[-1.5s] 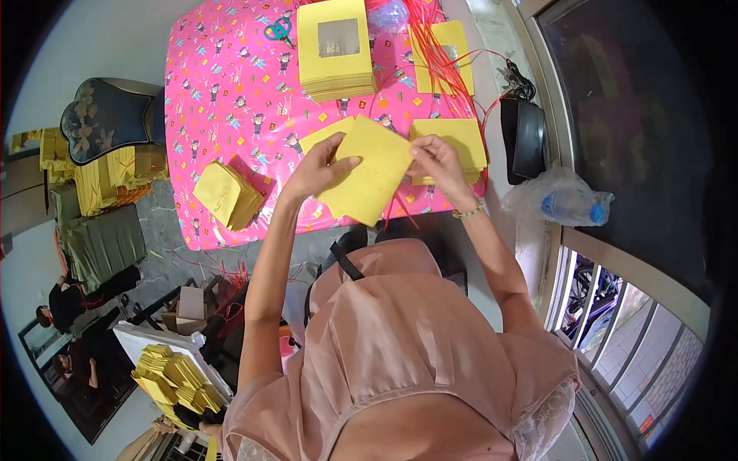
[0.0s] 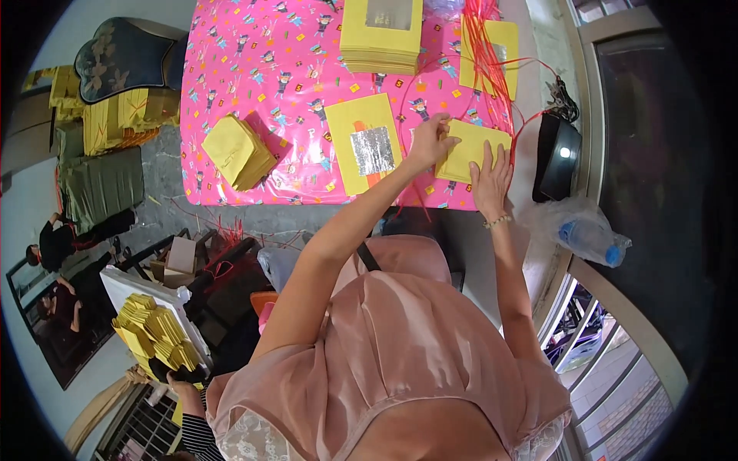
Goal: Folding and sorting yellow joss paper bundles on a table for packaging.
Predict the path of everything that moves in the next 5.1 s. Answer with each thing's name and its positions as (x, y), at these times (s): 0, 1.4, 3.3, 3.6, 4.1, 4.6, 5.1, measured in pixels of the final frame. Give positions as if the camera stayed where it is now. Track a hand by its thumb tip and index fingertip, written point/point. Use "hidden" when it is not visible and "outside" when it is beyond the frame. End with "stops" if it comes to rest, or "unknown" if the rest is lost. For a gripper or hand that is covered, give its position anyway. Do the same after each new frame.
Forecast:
thin bundle of yellow joss paper sheets with silver foil: (364, 144) (368, 143) (388, 10) (390, 14) (380, 33) (360, 94) (371, 118)
tall stack of flat yellow joss paper with silver foil: (382, 31) (382, 31) (388, 22) (390, 24) (381, 41) (363, 99) (373, 122)
left hand: (454, 142)/(447, 120) (356, 171)/(339, 165) (348, 29)/(336, 31) (346, 34)/(363, 43) (341, 57)/(359, 59) (327, 125)/(345, 121) (333, 137)/(352, 132)
right hand: (473, 164)/(490, 142) (450, 145)/(454, 124) (421, 25)/(426, 31) (432, 26)/(414, 32) (425, 51)/(405, 50) (409, 105)/(392, 102) (416, 125)/(394, 126)

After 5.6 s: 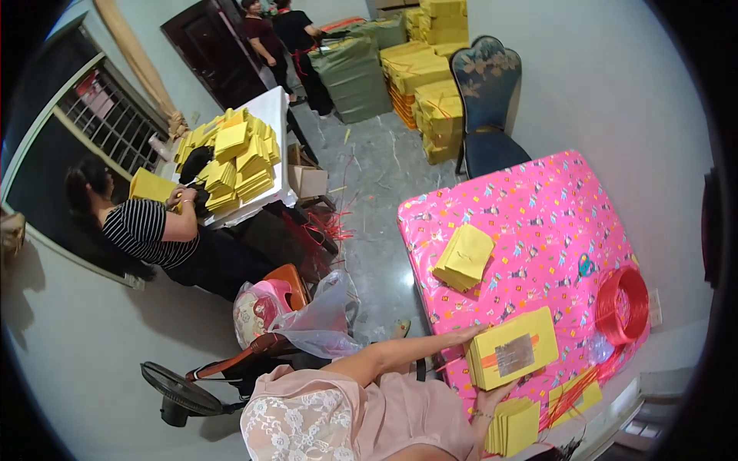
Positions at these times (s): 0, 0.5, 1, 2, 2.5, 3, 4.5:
small stack of folded yellow joss paper: (464, 257) (464, 257) (466, 255) (452, 238) (449, 237) (455, 237) (459, 243)
left hand: (490, 327)/(493, 339) (439, 284)/(436, 288) (457, 269)/(441, 263) (446, 259)/(426, 242) (444, 264)/(445, 228) (442, 254)/(451, 219) (472, 343)/(494, 319)
right hand: (521, 379)/(512, 363) (506, 326)/(519, 320) (483, 268)/(480, 275) (467, 251)/(475, 250) (443, 271)/(463, 256) (455, 307)/(470, 294) (549, 342)/(558, 339)

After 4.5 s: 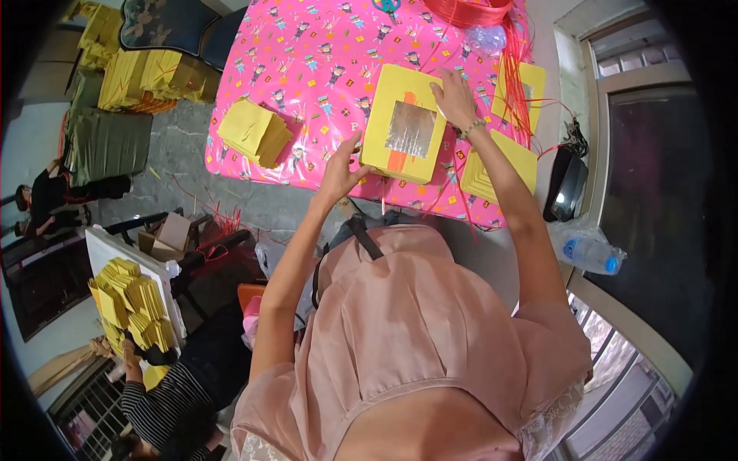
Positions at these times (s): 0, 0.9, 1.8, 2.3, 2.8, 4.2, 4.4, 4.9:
thin bundle of yellow joss paper sheets with silver foil: (406, 123) (408, 123) (408, 119) (408, 109) (402, 124) (407, 138) (401, 133) (409, 128)
tall stack of flat yellow joss paper with silver foil: (405, 127) (409, 79) stops
left hand: (373, 169)/(361, 133) (376, 168)/(377, 160) (393, 157)/(400, 139) (361, 135)/(364, 126) (360, 139)/(349, 120) (400, 135)/(395, 123) (396, 127)/(388, 118) (392, 116)/(385, 107)
right hand: (434, 86)/(439, 75) (418, 171)/(423, 167) (417, 153)/(418, 140) (478, 85)/(458, 77) (476, 95)/(447, 98) (436, 111)/(413, 112) (448, 110)/(424, 112) (435, 121)/(426, 115)

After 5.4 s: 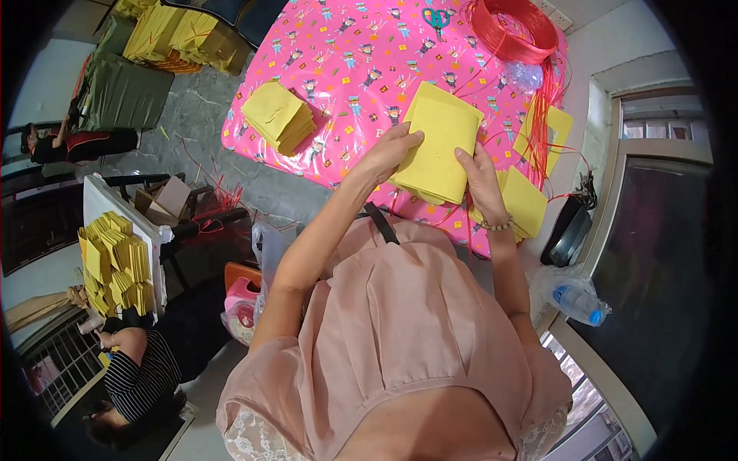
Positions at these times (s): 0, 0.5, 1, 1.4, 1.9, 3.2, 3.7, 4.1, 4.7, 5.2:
thin bundle of yellow joss paper sheets with silver foil: (436, 149) (443, 151) (442, 151) (438, 148) (438, 147) (434, 184) (450, 173) (440, 185) (432, 175) (429, 149)
left hand: (424, 132)/(432, 131) (430, 140)/(429, 122) (429, 138)/(429, 119) (427, 132)/(431, 128) (424, 136)/(424, 118) (413, 164)/(419, 152) (423, 152)/(427, 140) (416, 165)/(419, 151) (416, 162)/(410, 153) (396, 144)/(392, 134)
right hand: (458, 149)/(455, 136) (457, 157)/(463, 132) (459, 156)/(464, 133) (453, 147)/(456, 129) (459, 144)/(453, 135) (437, 195)/(426, 199) (436, 207)/(427, 204) (445, 201)/(438, 200) (460, 162)/(456, 160) (459, 135)/(465, 132)

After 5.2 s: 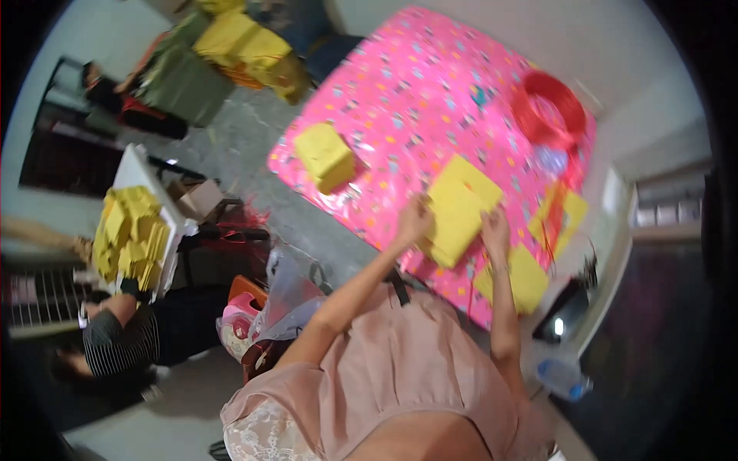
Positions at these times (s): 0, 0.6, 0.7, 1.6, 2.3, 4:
small stack of folded yellow joss paper: (324, 157) (324, 157) (324, 157) (324, 157) (339, 160) (326, 159)
left hand: (427, 209)/(425, 199) (416, 216)/(420, 212) (409, 222)/(422, 224) (305, 206)/(312, 202) (343, 179)/(345, 182) (321, 174)/(328, 184)
right hand: (483, 213)/(490, 211) (506, 220)/(496, 233) (476, 220)/(468, 229) (369, 172)/(380, 168) (360, 174)/(370, 166) (407, 202)/(433, 197)

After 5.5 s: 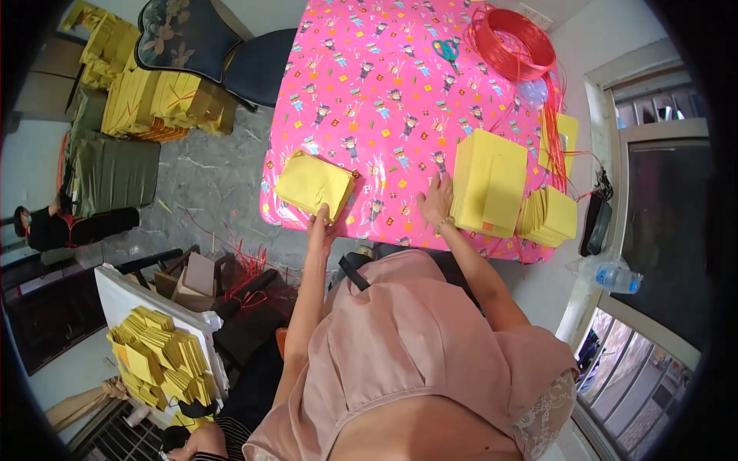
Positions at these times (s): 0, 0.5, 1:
left hand: (323, 205)/(324, 211) (330, 199)/(331, 199) (315, 229)/(317, 226)
right hand: (420, 193)/(439, 172) (398, 199)/(405, 179) (334, 171)/(331, 160)

